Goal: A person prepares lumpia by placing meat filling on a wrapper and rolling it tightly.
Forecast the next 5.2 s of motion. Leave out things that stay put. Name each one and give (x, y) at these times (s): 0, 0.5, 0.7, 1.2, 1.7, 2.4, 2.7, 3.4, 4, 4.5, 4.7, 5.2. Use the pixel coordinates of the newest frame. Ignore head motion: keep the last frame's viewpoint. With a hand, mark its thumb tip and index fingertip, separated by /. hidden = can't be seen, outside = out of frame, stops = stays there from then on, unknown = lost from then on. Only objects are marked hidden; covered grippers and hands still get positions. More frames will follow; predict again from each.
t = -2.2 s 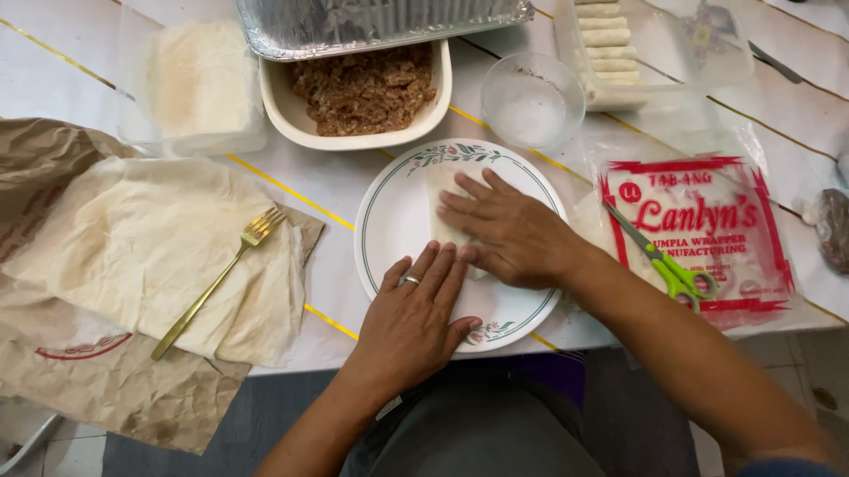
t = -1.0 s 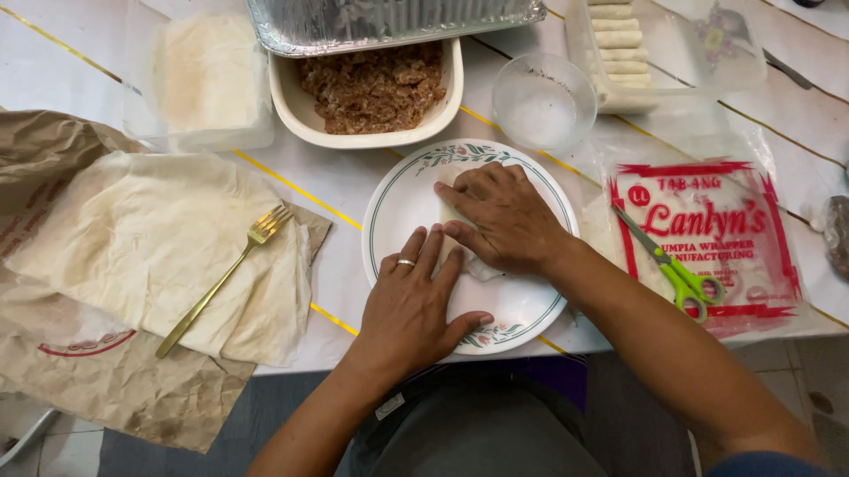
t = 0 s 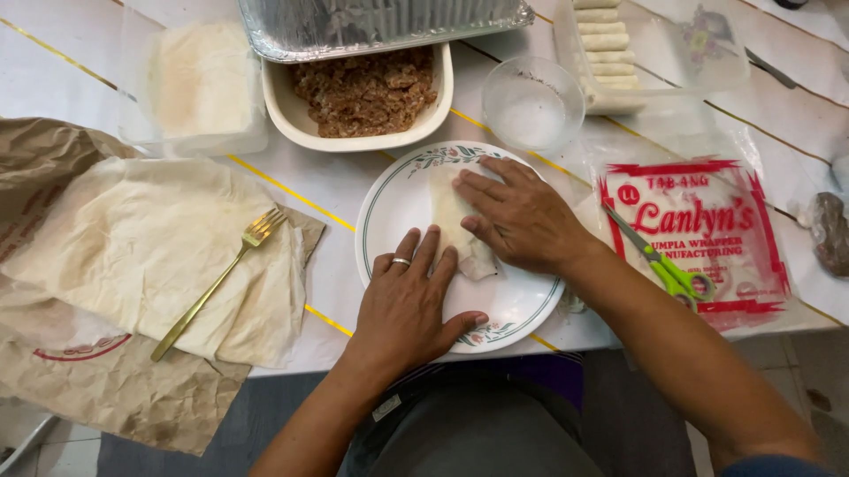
right hand: (461, 224)/(454, 187) (523, 166)/(523, 143) (523, 147)/(529, 127) (519, 139)/(530, 135) (462, 246)/(436, 200) (451, 246)/(425, 196) (470, 250)/(448, 196) (495, 249)/(476, 194) (503, 272)/(473, 224) (512, 131)/(522, 127) (515, 139)/(521, 132) (487, 286)/(471, 230)

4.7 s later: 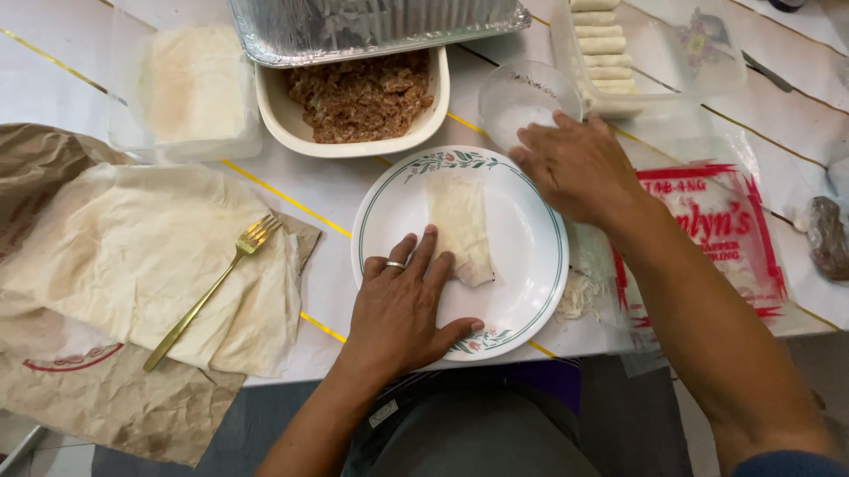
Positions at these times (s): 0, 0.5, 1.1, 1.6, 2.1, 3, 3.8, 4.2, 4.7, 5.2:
left hand: (483, 320)/(449, 262) (482, 320)/(453, 262) (482, 321)/(454, 260) (484, 321)/(453, 260) (482, 320)/(453, 260) (480, 322)/(454, 261) (453, 322)/(445, 250) (443, 294)/(445, 272) (436, 278)/(443, 262) (439, 281)/(447, 261)
right hand: (513, 147)/(518, 138) (484, 295)/(467, 238) (497, 301)/(467, 245) (478, 279)/(457, 224) (450, 246)/(426, 191) (505, 248)/(487, 228) (467, 288)/(465, 261) (466, 292)/(462, 264) (443, 278)/(445, 274) (474, 292)/(475, 255)

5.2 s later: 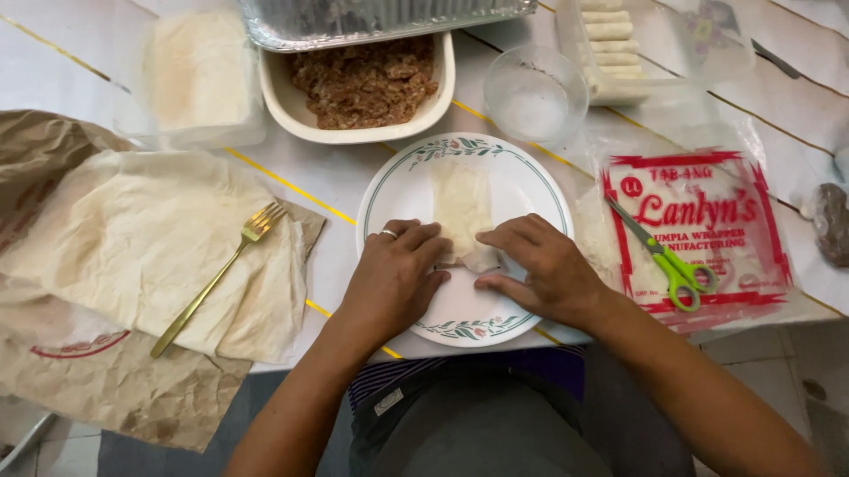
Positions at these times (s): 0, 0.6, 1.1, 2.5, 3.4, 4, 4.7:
right hand: (478, 277)/(480, 241) (481, 268)/(478, 260) (478, 274)/(478, 267) (537, 147)/(538, 142) (480, 274)/(480, 264) (470, 282)/(477, 255) (477, 267)/(472, 251)

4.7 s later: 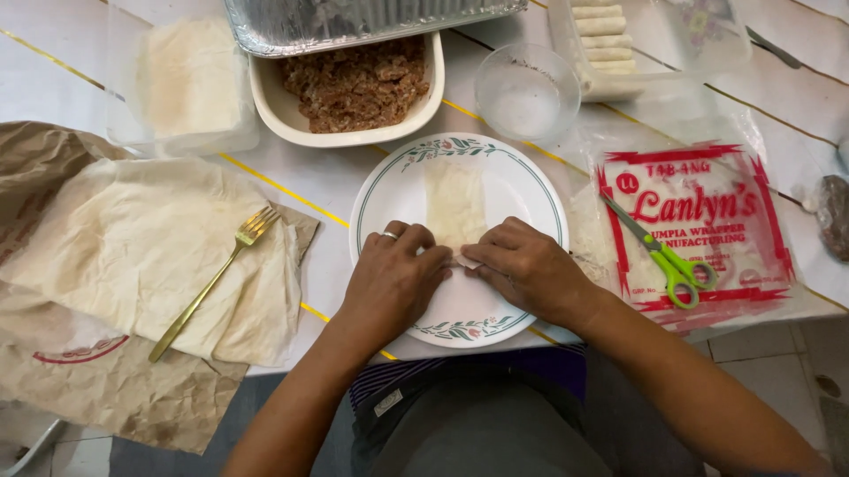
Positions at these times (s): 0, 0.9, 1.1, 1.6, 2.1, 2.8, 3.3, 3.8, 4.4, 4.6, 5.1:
left hand: (441, 267)/(448, 256) (440, 240)/(442, 233) (439, 259)/(445, 227) (437, 245)/(442, 240) (435, 244)/(442, 233) (429, 246)/(434, 233) (434, 245)/(444, 236) (436, 244)/(440, 234) (441, 240)/(455, 231) (441, 239)/(450, 223) (440, 237)/(448, 231)
right hand: (470, 267)/(465, 251) (475, 247)/(469, 232) (479, 245)/(473, 223) (484, 245)/(478, 209) (492, 245)/(484, 224) (487, 244)/(480, 229) (486, 243)/(481, 232) (483, 244)/(476, 234) (475, 244)/(468, 230) (475, 245)/(470, 230) (482, 240)/(480, 224)

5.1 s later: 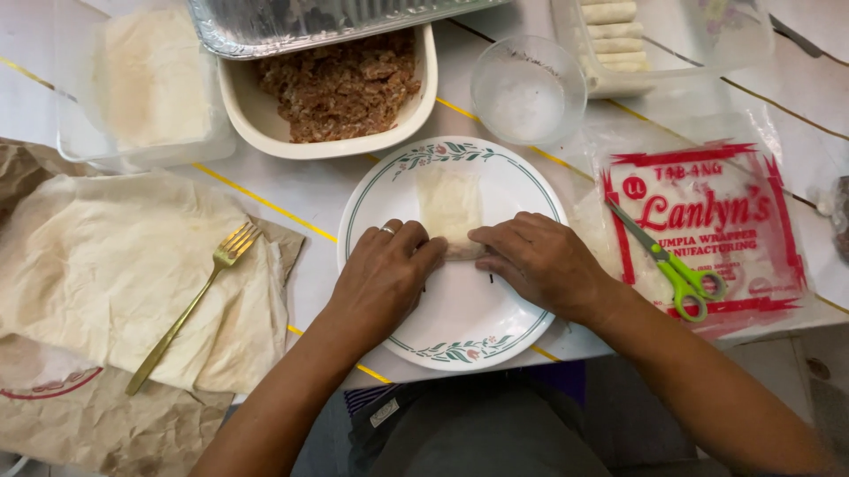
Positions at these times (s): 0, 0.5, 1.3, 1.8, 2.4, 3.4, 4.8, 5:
lumpia wrapper with meat filling: (451, 221) (450, 222) (452, 213) (451, 213) (450, 214) (451, 211) (450, 204) (449, 202)
left hand: (434, 254)/(443, 247) (428, 255)/(433, 239) (428, 241)/(441, 229) (425, 241)/(443, 234) (428, 244)/(440, 231) (425, 230)/(429, 229) (426, 225)/(431, 218) (426, 227)/(437, 205)
right hand: (480, 257)/(477, 240) (477, 257)/(477, 246) (481, 234)/(474, 229) (483, 247)/(475, 234) (476, 241)/(472, 236) (475, 240)/(473, 211) (468, 229)/(464, 215) (467, 222)/(463, 212)

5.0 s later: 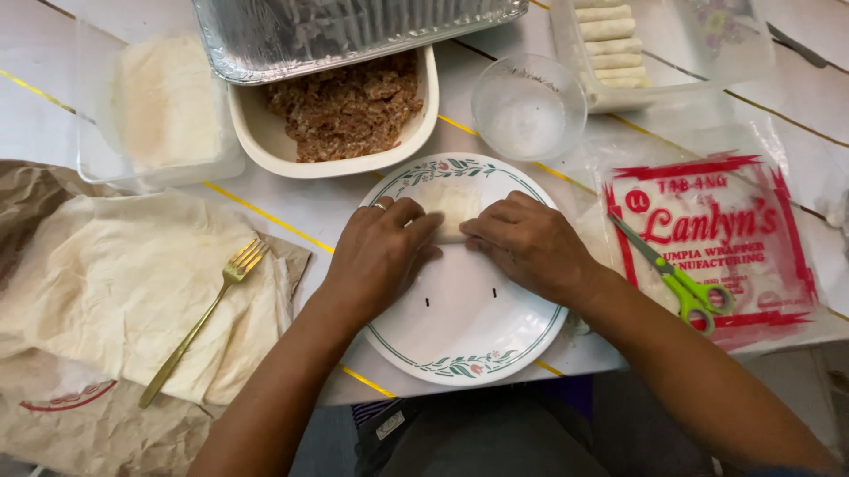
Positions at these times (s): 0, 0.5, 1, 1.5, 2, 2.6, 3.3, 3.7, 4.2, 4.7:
lumpia wrapper with meat filling: (451, 219) (450, 218) (451, 215) (449, 214) (447, 211) (450, 205) (445, 200) (444, 194) (445, 214) (441, 233)
left hand: (429, 243)/(439, 221) (426, 239)/(433, 229) (424, 235)/(436, 222) (419, 234)/(429, 206) (421, 230)/(430, 221) (422, 221)/(434, 214) (423, 211)/(432, 204) (428, 210)/(432, 196) (430, 220)/(432, 219) (426, 245)/(433, 232)
right hand: (469, 238)/(465, 228) (470, 238)/(469, 221) (475, 233)/(469, 194) (466, 229)/(463, 221) (465, 227)/(464, 208) (472, 222)/(469, 189) (459, 206)/(461, 201) (459, 203)/(461, 193) (455, 223)/(457, 210) (448, 244)/(450, 228)

